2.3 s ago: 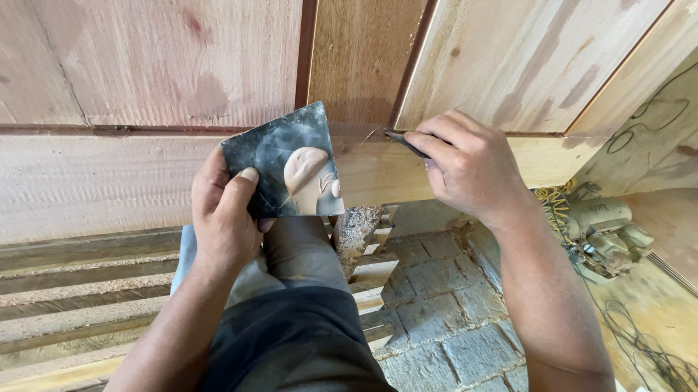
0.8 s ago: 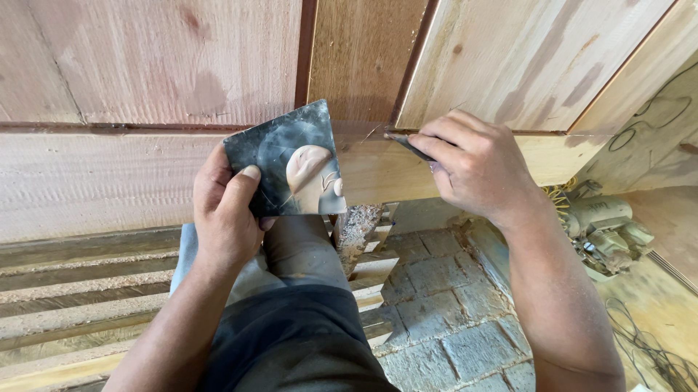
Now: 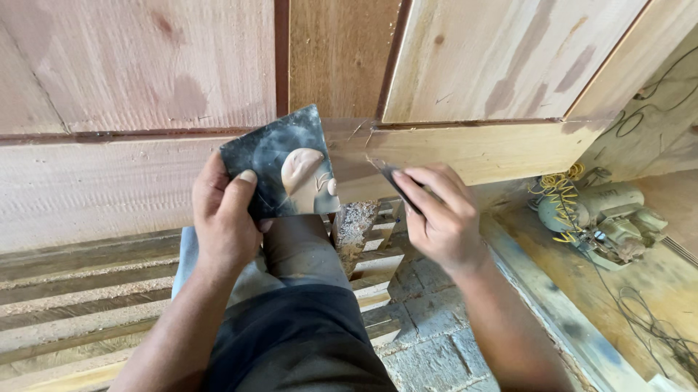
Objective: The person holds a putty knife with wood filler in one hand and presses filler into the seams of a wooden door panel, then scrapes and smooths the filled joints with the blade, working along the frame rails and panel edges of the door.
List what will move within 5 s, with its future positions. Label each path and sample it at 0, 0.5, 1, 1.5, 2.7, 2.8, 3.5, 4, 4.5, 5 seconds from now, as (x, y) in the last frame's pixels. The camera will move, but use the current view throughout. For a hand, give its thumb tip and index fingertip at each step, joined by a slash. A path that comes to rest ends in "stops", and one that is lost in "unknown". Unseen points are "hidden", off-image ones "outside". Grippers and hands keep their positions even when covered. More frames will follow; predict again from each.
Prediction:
square metal putty blade with a blob of wood filler: (284, 164) (259, 158) (251, 164) (258, 164) (224, 171) (213, 173) (167, 202) (145, 217) (208, 149) (132, 128)
small dark metal scraper blade: (397, 184) (399, 180) (358, 160) (399, 175) (404, 189) (404, 191) (350, 193) (320, 194) (313, 196) (320, 140)
left hand: (249, 174)/(262, 151) (221, 170)/(232, 146) (211, 179)/(223, 154) (225, 174)/(234, 151) (181, 182)/(194, 155) (172, 187)/(184, 157) (129, 223)/(136, 193) (110, 235)/(116, 210) (164, 146)/(181, 128) (108, 147)/(112, 115)
right hand: (402, 189)/(399, 175) (398, 174)/(402, 150) (365, 164)/(350, 144) (397, 186)/(395, 169) (404, 196)/(401, 173) (404, 196)/(401, 173) (354, 196)/(341, 172) (340, 185)/(309, 172) (357, 205)/(298, 196) (343, 124)/(299, 149)

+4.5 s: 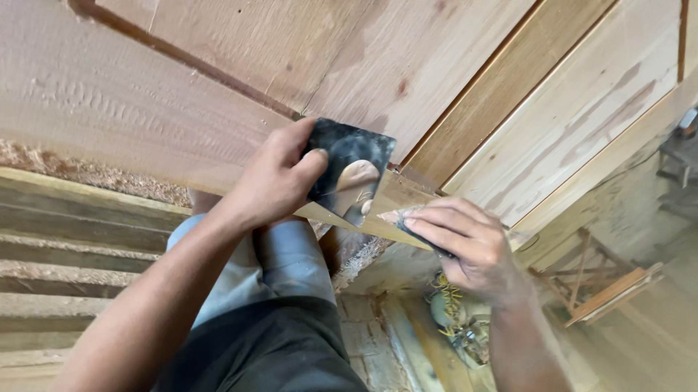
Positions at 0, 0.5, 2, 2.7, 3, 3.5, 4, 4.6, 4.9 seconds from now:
square metal putty blade with a blob of wood filler: (347, 168) (318, 133) (322, 203) (324, 201) (359, 186) (316, 198) (319, 202) (314, 205) (322, 206)
small dark metal scraper blade: (417, 226) (434, 193) (425, 160) (438, 151) (419, 222) (429, 150) (428, 150) (422, 176) (433, 213)
left hand: (319, 152)/(328, 144) (289, 136)/(306, 118) (294, 205)/(306, 183) (297, 203)/(308, 183) (327, 187)/(336, 174) (286, 203)/(293, 179) (291, 207)/(302, 187) (287, 209)/(298, 191) (297, 210)/(306, 189)
right hand: (440, 242)/(417, 223) (451, 190)/(421, 194) (442, 163)/(414, 154) (457, 150)/(433, 147) (426, 217)/(415, 210) (447, 155)/(422, 150) (445, 150)/(420, 152) (426, 177)/(415, 168) (431, 211)/(419, 196)

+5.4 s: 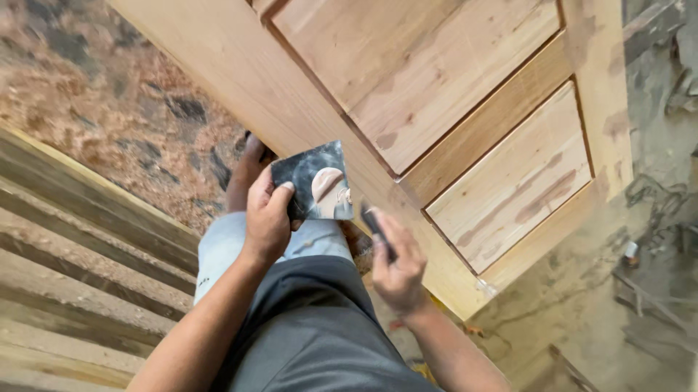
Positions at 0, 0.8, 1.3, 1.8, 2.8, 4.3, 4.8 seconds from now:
square metal putty blade with a blob of wood filler: (314, 183) (260, 57) (244, 55) (233, 57) (252, 74) (289, 112) outside
small dark metal scraper blade: (376, 230) (375, 133) (344, 145) (351, 153) (345, 131) (311, 126) outside
left hand: (291, 181)/(303, 166) (226, 49)/(243, 37) (216, 42)/(223, 43) (203, 43)/(219, 42) (227, 60)/(238, 56) (271, 94)/(288, 91) outside
right hand: (381, 234)/(381, 214) (380, 144)/(375, 119) (361, 162)/(361, 138) (350, 170)/(357, 142) (357, 138)/(353, 118) (324, 131)/(296, 114) (234, 28)/outside

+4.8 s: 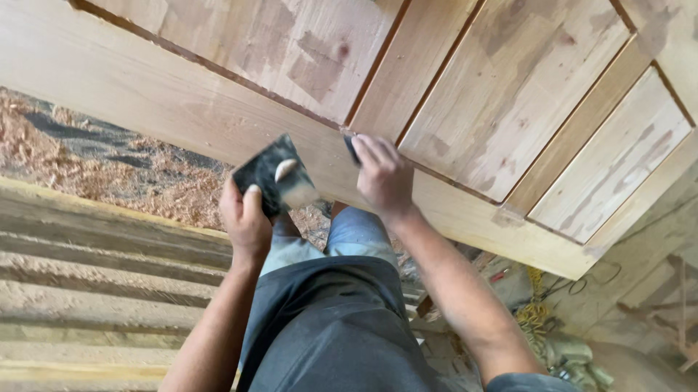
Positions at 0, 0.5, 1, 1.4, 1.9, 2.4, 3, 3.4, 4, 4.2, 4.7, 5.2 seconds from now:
square metal putty blade with a blob of wood filler: (276, 177) (263, 196) (279, 203) (282, 202) (304, 191) (303, 175) (312, 178) (305, 175) (295, 176) (296, 177) (315, 165) (283, 165)
small dark metal scraper blade: (352, 147) (369, 176) (376, 161) (369, 151) (353, 213) (415, 189) (411, 155) (411, 157) (415, 154) (422, 154) (371, 187) (391, 115)
left hand: (253, 186)/(262, 173) (241, 198)/(251, 187) (258, 203)/(268, 187) (261, 203)/(271, 185) (280, 196)/(288, 181) (280, 175)/(286, 168) (289, 181)/(295, 171) (282, 180)/(290, 172) (272, 181)/(280, 172) (273, 183)/(281, 175) (292, 171)/(297, 161) (267, 176)/(270, 161)
right hand: (369, 160)/(354, 142) (384, 177)/(373, 161) (383, 178)/(381, 160) (379, 160)/(370, 149) (354, 218)/(358, 200) (415, 193)/(412, 193) (413, 160)/(415, 151) (412, 161)/(415, 148) (416, 158)/(415, 154) (426, 156)/(422, 155) (374, 195)/(376, 184) (406, 113)/(384, 113)

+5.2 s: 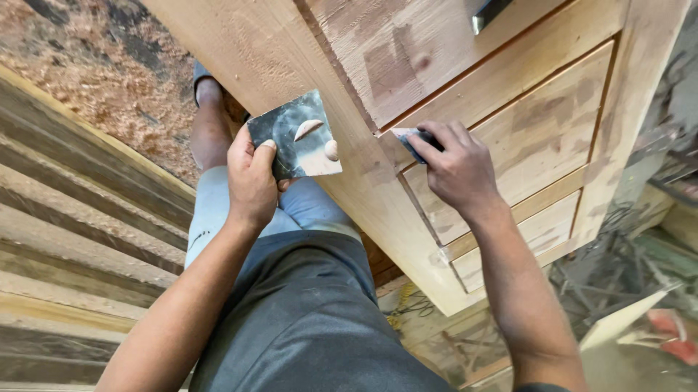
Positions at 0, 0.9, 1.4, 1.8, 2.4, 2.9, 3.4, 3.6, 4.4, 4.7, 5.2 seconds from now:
square metal putty blade with a blob of wood filler: (294, 137) (298, 136) (284, 140) (108, 17) (115, 42) (129, 51) outside outside outside outside outside
small dark metal scraper blade: (416, 142) (402, 161) (329, 178) (292, 148) (247, 98) (322, 114) outside outside outside outside outside
left hand: (271, 140)/(282, 126) (275, 133)/(286, 115) (261, 130)/(279, 107) (64, 23)/(67, 10) (64, 31)/(79, 25) (75, 36)/(100, 29) outside outside outside outside outside
right hand: (429, 148)/(411, 137) (412, 175)/(399, 150) (355, 184)/(321, 167) (307, 147)/(277, 117) (282, 120)/(272, 83) (313, 128)/(312, 105) outside outside outside outside outside

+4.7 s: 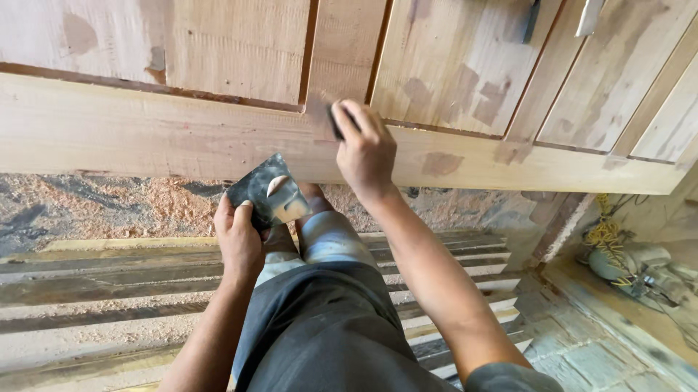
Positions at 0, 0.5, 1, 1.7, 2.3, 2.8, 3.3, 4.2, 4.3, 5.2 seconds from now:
square metal putty blade with a blob of wood filler: (267, 193) (276, 196) (269, 210) (313, 172) (271, 146) (269, 175) (276, 178) (287, 178) (287, 177) (198, 208)
small dark metal scraper blade: (335, 121) (337, 117) (324, 167) (373, 169) (383, 185) (355, 144) (342, 171) (366, 141) (351, 152) (221, 218)
left hand: (248, 202)/(255, 194) (255, 202)/(258, 190) (249, 221)/(253, 208) (293, 182)/(294, 167) (247, 152)/(254, 137) (249, 185)/(254, 172) (257, 187)/(260, 179) (268, 190)/(274, 177) (269, 183)/(273, 176) (178, 216)/(180, 196)
right hand: (343, 134)/(329, 116) (351, 124)/(339, 107) (343, 159)/(319, 151) (378, 182)/(371, 173) (382, 178)/(358, 176) (365, 148)/(356, 133) (358, 168)/(341, 160) (373, 152)/(358, 138) (373, 160)/(359, 135) (241, 213)/(214, 212)

